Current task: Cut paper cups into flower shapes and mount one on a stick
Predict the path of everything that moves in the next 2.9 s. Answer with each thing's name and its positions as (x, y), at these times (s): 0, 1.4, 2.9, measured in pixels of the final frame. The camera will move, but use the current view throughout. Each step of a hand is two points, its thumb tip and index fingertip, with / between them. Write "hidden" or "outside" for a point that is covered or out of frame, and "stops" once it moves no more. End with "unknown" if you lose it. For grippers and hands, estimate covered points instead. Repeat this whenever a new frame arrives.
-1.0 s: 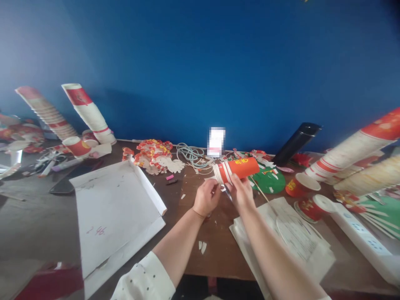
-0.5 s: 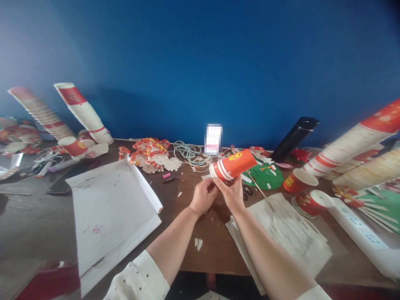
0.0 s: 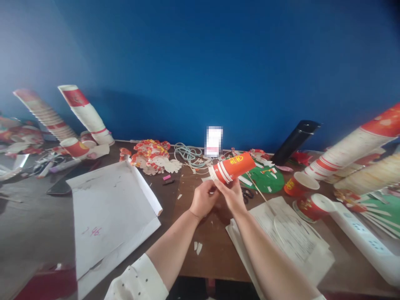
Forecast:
short stack of red paper cups: (232, 167) hidden outside

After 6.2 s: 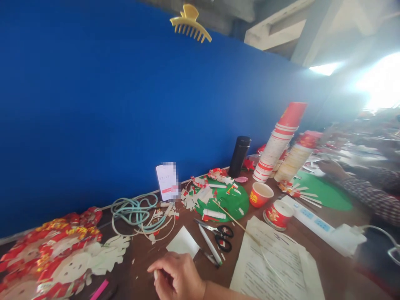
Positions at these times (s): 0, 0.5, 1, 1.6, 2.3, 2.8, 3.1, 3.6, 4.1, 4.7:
stack of white-rimmed red paper cups: hidden hidden hidden (143, 290) (157, 283) (152, 299) outside outside outside outside
right hand: (157, 279)/(149, 273) (156, 281)/(148, 274) (160, 272)/(151, 267) (170, 269)/(169, 250) (178, 243)/(174, 233) (176, 250)/(174, 233) (172, 257)/(173, 239) (174, 263)/(171, 241) (187, 263)/(172, 250) (172, 265)/(170, 244)

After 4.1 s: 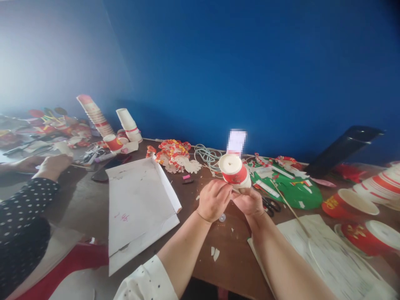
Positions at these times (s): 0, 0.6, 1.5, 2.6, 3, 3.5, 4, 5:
stack of white-rimmed red paper cups: (236, 172) (227, 173) (234, 176) (228, 173) (229, 172) (228, 172) (219, 174) (209, 170)
left hand: (229, 191)/(234, 187) (214, 177)/(215, 175) (205, 173)/(205, 171) (219, 185)/(223, 184) (220, 185)/(224, 182) (235, 190)/(224, 173) (229, 183)/(221, 174) (223, 179)/(209, 168)
right hand: (239, 188)/(232, 177) (230, 183)/(230, 175) (240, 187)/(240, 179) (234, 184)/(235, 173) (237, 180)/(236, 174) (242, 178)/(231, 173) (237, 183)/(229, 178) (230, 187)/(229, 180)

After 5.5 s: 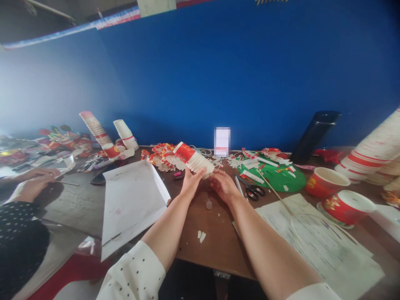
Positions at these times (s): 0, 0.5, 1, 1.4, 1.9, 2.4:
stack of white-rimmed red paper cups: (194, 160) (195, 158) (182, 153) (171, 150) (175, 150) (182, 153)
single red paper cup: hidden hidden (207, 172) (215, 165) (215, 165) (210, 170)
left hand: (205, 168)/(198, 163) (209, 171)/(196, 162) (199, 164)/(187, 157) (190, 159)/(179, 153) (194, 161)/(180, 152) (200, 164)/(188, 155)
right hand: (211, 174)/(210, 171) (209, 175)/(212, 175) (212, 176)/(214, 175) (224, 171)/(224, 169) (225, 171)/(225, 169) (218, 171)/(216, 170)

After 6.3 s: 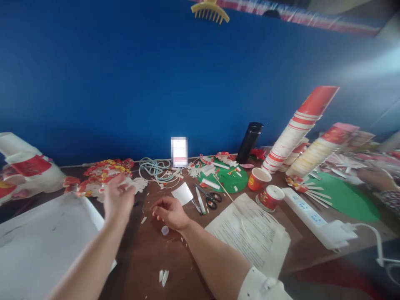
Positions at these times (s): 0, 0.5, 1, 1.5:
left hand: (141, 188)/(133, 177) (156, 193)/(155, 187) (153, 193)/(154, 189) (157, 193)/(159, 191)
right hand: (153, 209)/(153, 209) (162, 204)/(160, 204) (163, 202)/(160, 202) (167, 195)/(163, 195)

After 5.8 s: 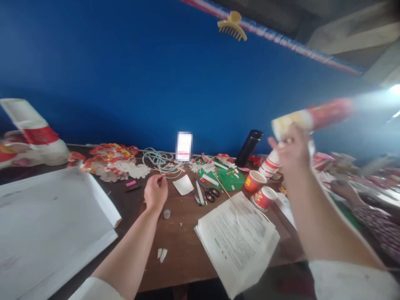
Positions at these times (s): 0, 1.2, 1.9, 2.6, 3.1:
pink-topped stack of yellowish paper cups: (309, 119) (199, 168) (180, 174) (178, 177) (179, 174)
left hand: (164, 178)/(165, 177) (177, 179)/(182, 183) (174, 179)/(176, 170) (174, 179)/(175, 173) (179, 183)/(178, 176)
right hand: (291, 128)/(295, 126) (190, 178)/(195, 169) (197, 177)/(205, 164) (190, 182)/(192, 180) (182, 186)/(183, 182)

